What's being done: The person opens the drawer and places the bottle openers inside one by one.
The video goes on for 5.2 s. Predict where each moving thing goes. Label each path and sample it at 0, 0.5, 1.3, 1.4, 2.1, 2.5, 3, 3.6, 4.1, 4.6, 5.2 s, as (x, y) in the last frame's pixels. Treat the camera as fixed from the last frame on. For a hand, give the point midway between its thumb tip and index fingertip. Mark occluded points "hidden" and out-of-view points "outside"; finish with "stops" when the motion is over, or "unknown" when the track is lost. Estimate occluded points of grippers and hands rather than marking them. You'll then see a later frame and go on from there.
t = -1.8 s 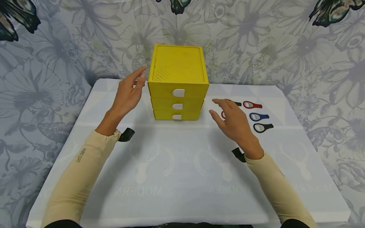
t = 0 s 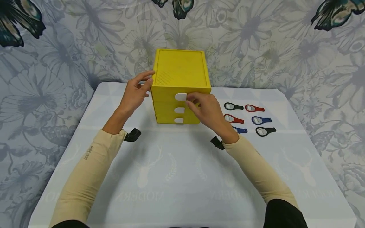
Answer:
yellow drawer with white handle: (181, 95) (181, 95) (181, 101) (181, 102) (181, 109) (181, 111) stops
right hand: (186, 101) (186, 99) (186, 111) (186, 113) (187, 129) (187, 135) (187, 140) (189, 141) (200, 145) (220, 145) (231, 135)

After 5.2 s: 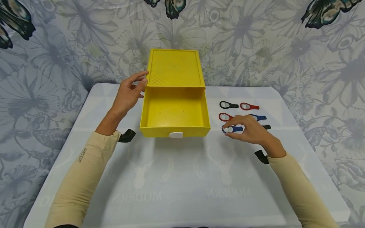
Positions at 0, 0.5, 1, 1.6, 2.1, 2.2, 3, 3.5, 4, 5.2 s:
blue bottle opener: (232, 129) (232, 129) (232, 128) (231, 128) (231, 128) (231, 127) (229, 119) (227, 111) (220, 99) (170, 108)
right hand: (225, 133) (230, 131) (228, 132) (228, 132) (227, 131) (228, 130) (227, 122) (224, 114) (216, 104) (167, 114)

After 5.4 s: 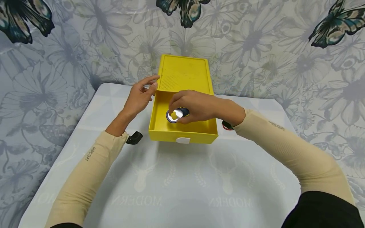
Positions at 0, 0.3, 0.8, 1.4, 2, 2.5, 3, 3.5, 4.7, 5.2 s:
blue bottle opener: (177, 115) (173, 117) (169, 121) stops
black bottle opener: (279, 139) (279, 139) (279, 139) (279, 139) (279, 139) (279, 139) (279, 139) (279, 139) (262, 137) (262, 137)
right hand: (173, 120) (168, 124) (166, 121) (178, 111) (203, 102) (216, 100) (229, 102) (241, 113) (256, 142) (256, 141)

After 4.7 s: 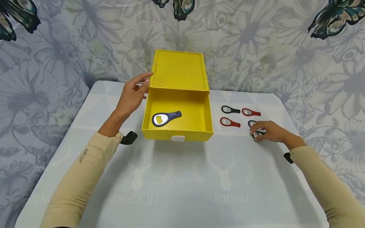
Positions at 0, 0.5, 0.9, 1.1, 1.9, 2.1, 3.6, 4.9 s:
black bottle opener: (259, 134) (259, 134) (258, 134) (258, 134) (257, 126) (256, 124) (241, 103) (197, 99)
right hand: (254, 138) (254, 138) (254, 138) (254, 137) (254, 129) (253, 125) (236, 104) (190, 100)

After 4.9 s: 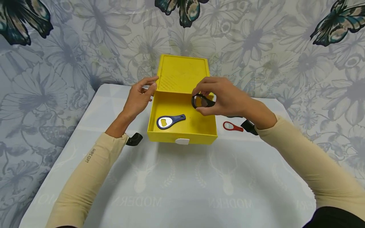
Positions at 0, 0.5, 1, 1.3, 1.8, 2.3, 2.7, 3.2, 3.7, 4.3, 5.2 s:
yellow drawer with white handle: (182, 120) (182, 120) (182, 120) (182, 120) (182, 120) (182, 120) (182, 120) (182, 120) (183, 119) (183, 117) (184, 107)
black bottle opener: (202, 102) (192, 105) (192, 108) (191, 111) (194, 112) stops
right hand: (195, 104) (184, 107) (185, 111) (186, 109) (196, 110) (203, 123) (202, 143) (195, 155) (190, 150) (188, 141) (189, 115)

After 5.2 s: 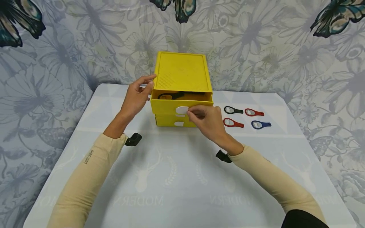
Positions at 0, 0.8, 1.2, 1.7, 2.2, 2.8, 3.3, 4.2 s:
right hand: (187, 113) (186, 104) (186, 102) (187, 108) (184, 114) (183, 116) (183, 124) (184, 139)

